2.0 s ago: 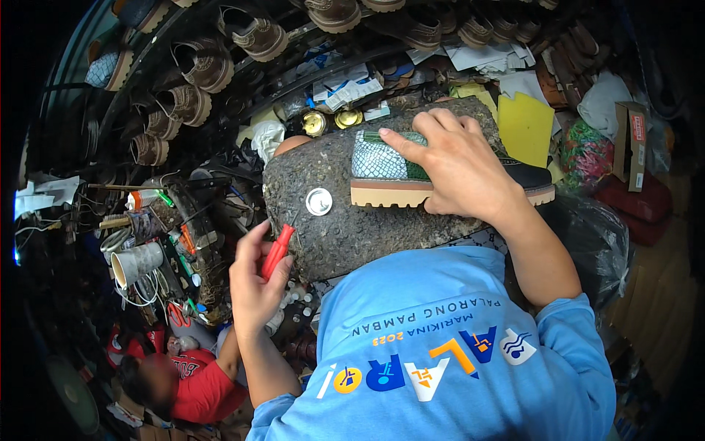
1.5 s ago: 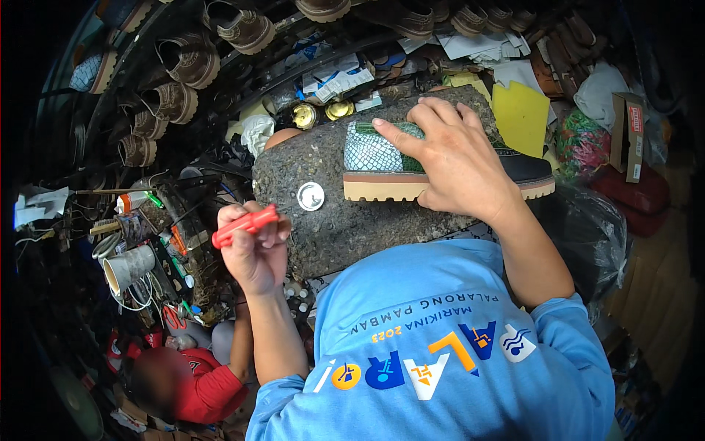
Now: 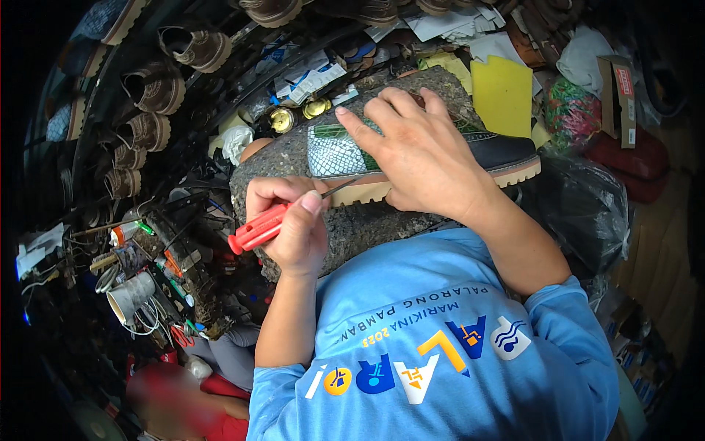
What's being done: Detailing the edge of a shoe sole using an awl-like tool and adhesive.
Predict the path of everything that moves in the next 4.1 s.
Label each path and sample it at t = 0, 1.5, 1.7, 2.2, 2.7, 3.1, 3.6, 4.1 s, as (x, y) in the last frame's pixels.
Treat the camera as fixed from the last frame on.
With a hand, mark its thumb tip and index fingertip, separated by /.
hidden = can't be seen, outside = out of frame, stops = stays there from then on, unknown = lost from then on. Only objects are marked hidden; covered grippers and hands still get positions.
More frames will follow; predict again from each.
red-handled awl: (278, 219) (255, 222) (229, 214) (306, 159) (309, 155) (310, 159) (308, 161) (305, 166)
left hand: (310, 201)/(294, 189) (272, 200)/(275, 199) (278, 196)/(275, 176) (352, 180)/(338, 184) (358, 178)/(334, 186) (358, 181)/(337, 186) (360, 186)/(336, 188) (356, 188)/(332, 189)
right hand: (389, 162)/(353, 116) (389, 162)/(355, 109) (388, 172)/(358, 112) (374, 175)/(357, 118) (373, 170)/(358, 118) (372, 171)/(360, 120) (370, 174)/(359, 123) (369, 177)/(361, 125)

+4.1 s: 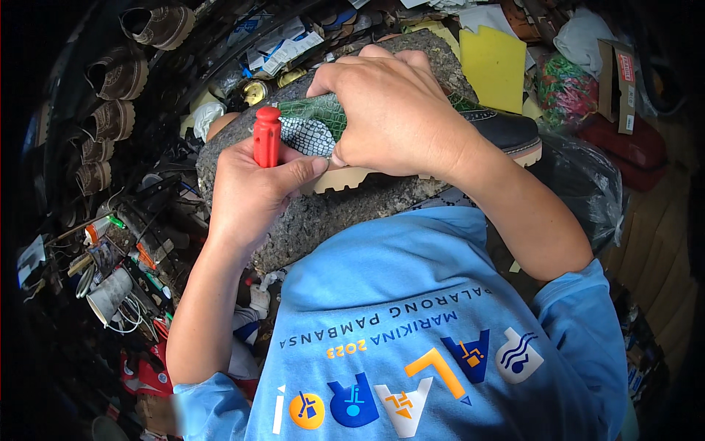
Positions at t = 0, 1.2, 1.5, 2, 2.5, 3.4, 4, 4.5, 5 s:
red-handled awl: (267, 142) (263, 147) (269, 146) (269, 147) (269, 144) (211, 206) (222, 210) (236, 211) (239, 213)
left hand: (325, 165)/(298, 167) (322, 166)/(297, 173) (325, 164)/(298, 171) (325, 162)/(296, 172) (322, 161)/(295, 168) (223, 177)/(228, 190) (264, 172)/(255, 184) (281, 170)/(270, 182) (282, 168)/(270, 185)

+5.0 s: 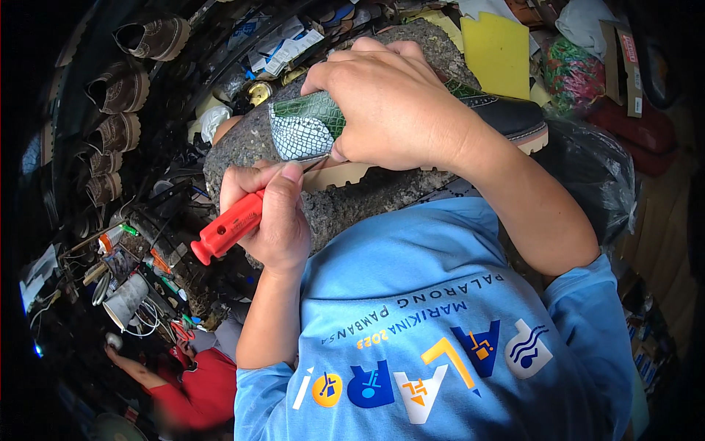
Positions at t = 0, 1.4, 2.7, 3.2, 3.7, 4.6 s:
red-handled awl: (245, 216) (281, 137) (278, 143) (274, 142) (217, 192) (239, 227)
left hand: (285, 169)/(273, 187) (329, 160)/(305, 159) (328, 162)/(306, 162) (324, 160)/(301, 163) (214, 168)/(250, 164) (249, 196)/(245, 192)
right hand: (342, 145)/(324, 84) (338, 135)/(328, 84) (346, 142)/(330, 88) (345, 145)/(327, 89) (349, 143)/(326, 85) (371, 170)/(323, 88)

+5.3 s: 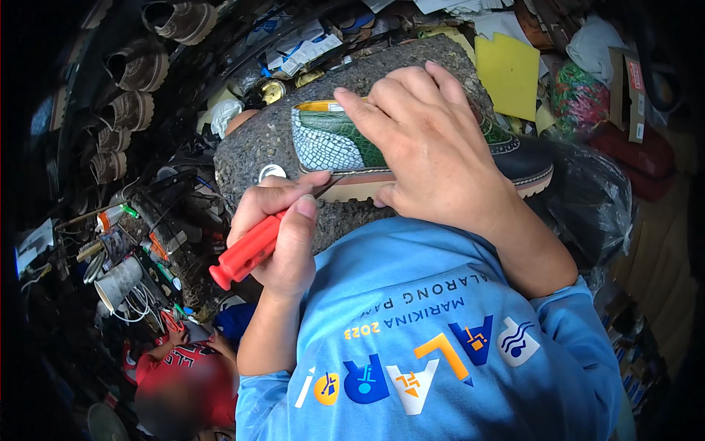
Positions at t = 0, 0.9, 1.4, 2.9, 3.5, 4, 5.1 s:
red-handled awl: (261, 240) (290, 238) (212, 231) (265, 218) (261, 213) (320, 255) (236, 216)
left hand: (306, 202)/(305, 200) (326, 193)/(320, 193) (234, 197)/(241, 197) (309, 182)/(308, 187) (304, 176)/(304, 186) (348, 197)/(342, 193) (251, 184)/(251, 186)
right hand: (379, 164)/(352, 99) (373, 151)/(353, 98) (382, 151)/(354, 99) (376, 148)/(355, 97) (377, 144)/(354, 96) (376, 146)/(354, 96) (390, 173)/(351, 92)

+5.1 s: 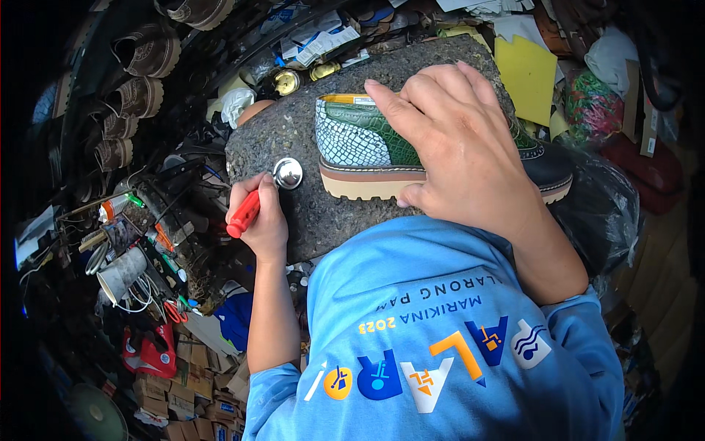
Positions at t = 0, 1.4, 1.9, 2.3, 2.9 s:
red-handled awl: (248, 209) (314, 246) (279, 205) stops
left hand: (265, 178)/(265, 179) (358, 194)/(347, 197) (321, 179)/(318, 178) (335, 173)/(329, 178) (327, 173)/(319, 178)
right hand: (414, 175)/(381, 90) (402, 147)/(382, 93) stops

